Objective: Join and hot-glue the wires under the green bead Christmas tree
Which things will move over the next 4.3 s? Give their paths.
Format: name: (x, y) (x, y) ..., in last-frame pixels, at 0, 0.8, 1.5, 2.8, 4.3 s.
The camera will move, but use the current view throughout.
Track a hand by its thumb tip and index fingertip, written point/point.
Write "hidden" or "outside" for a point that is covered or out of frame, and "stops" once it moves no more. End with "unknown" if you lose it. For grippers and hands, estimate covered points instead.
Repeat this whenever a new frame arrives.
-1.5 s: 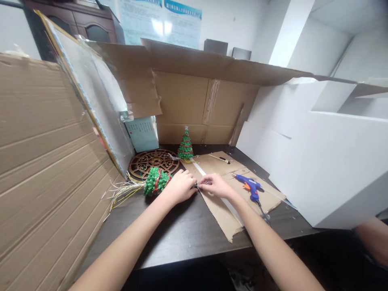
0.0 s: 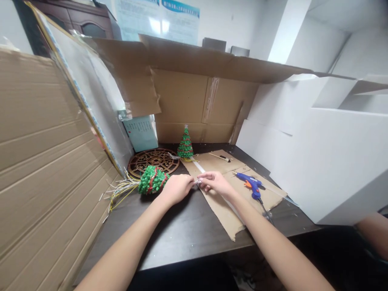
right hand: (197, 182)/(197, 180) (196, 183)/(196, 181) (195, 183)/(195, 182) (202, 182)/(200, 180) (194, 186)/(193, 188)

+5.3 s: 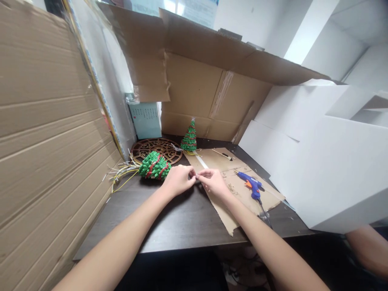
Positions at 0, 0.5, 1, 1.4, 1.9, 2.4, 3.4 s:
blue hot glue gun: (252, 184) (252, 184) (252, 184) (252, 184) (250, 179) (243, 176) (235, 185)
left hand: (194, 177)/(195, 178) (195, 177)/(195, 180) (196, 177)/(195, 180) (194, 177)/(194, 179) (192, 178)/(191, 183) (188, 184)/(187, 185) (191, 179)/(192, 182)
right hand: (195, 177)/(196, 177) (197, 176)/(197, 178) (197, 176)/(197, 178) (198, 175)/(198, 178) (244, 183)/(251, 183) (245, 186)/(246, 189) (233, 196)/(233, 199)

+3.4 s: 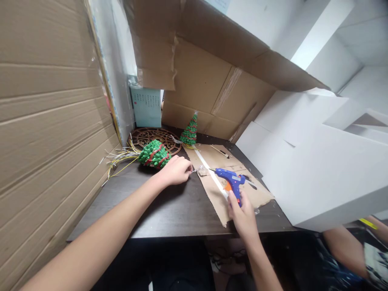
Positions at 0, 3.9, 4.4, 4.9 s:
blue hot glue gun: (232, 180) (221, 177) hidden hidden
left hand: (189, 172)/(190, 174) (200, 172)/(199, 174) stops
right hand: (230, 191)/(228, 193) (219, 186)/(217, 190) unknown

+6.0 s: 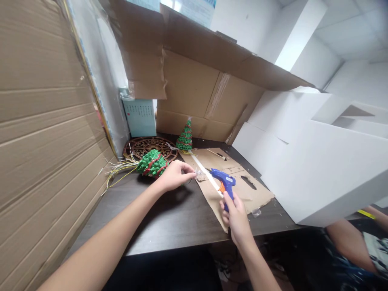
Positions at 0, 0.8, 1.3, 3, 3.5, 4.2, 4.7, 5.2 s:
blue hot glue gun: (225, 180) (225, 181) (224, 180) (228, 181) (248, 167) (238, 179) stops
left hand: (198, 176)/(196, 180) (201, 178)/(196, 180) (207, 178)/(202, 181) (204, 173)/(199, 179) (198, 176)/(197, 181) (193, 176)/(193, 180) stops
right hand: (223, 190)/(221, 194) (222, 190)/(221, 196) (222, 190)/(220, 196) (227, 188)/(225, 194) (244, 172)/(244, 180) (197, 173)/(198, 170) (350, 109)/(358, 102) (204, 169)/(204, 167)

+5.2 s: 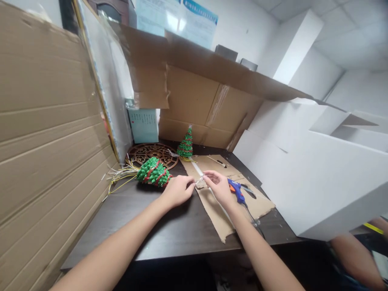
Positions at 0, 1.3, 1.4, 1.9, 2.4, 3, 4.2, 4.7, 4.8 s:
right hand: (203, 177)/(203, 175) (200, 182)/(202, 181) (200, 182)/(202, 182) (199, 184)/(203, 183) (199, 186)/(203, 184) (199, 184)/(203, 184) (199, 183)/(204, 183) (204, 180)/(202, 181) (204, 180)/(203, 182)

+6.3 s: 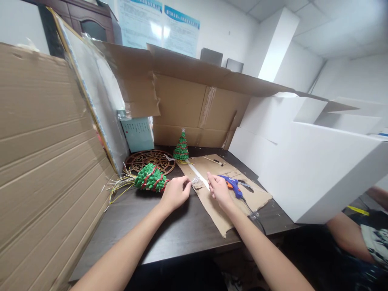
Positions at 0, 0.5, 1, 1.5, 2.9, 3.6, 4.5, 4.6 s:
right hand: (205, 173)/(209, 184) (291, 187)/(291, 199) (198, 174)/(198, 179) (198, 173)/(200, 185) (198, 177)/(201, 185) stops

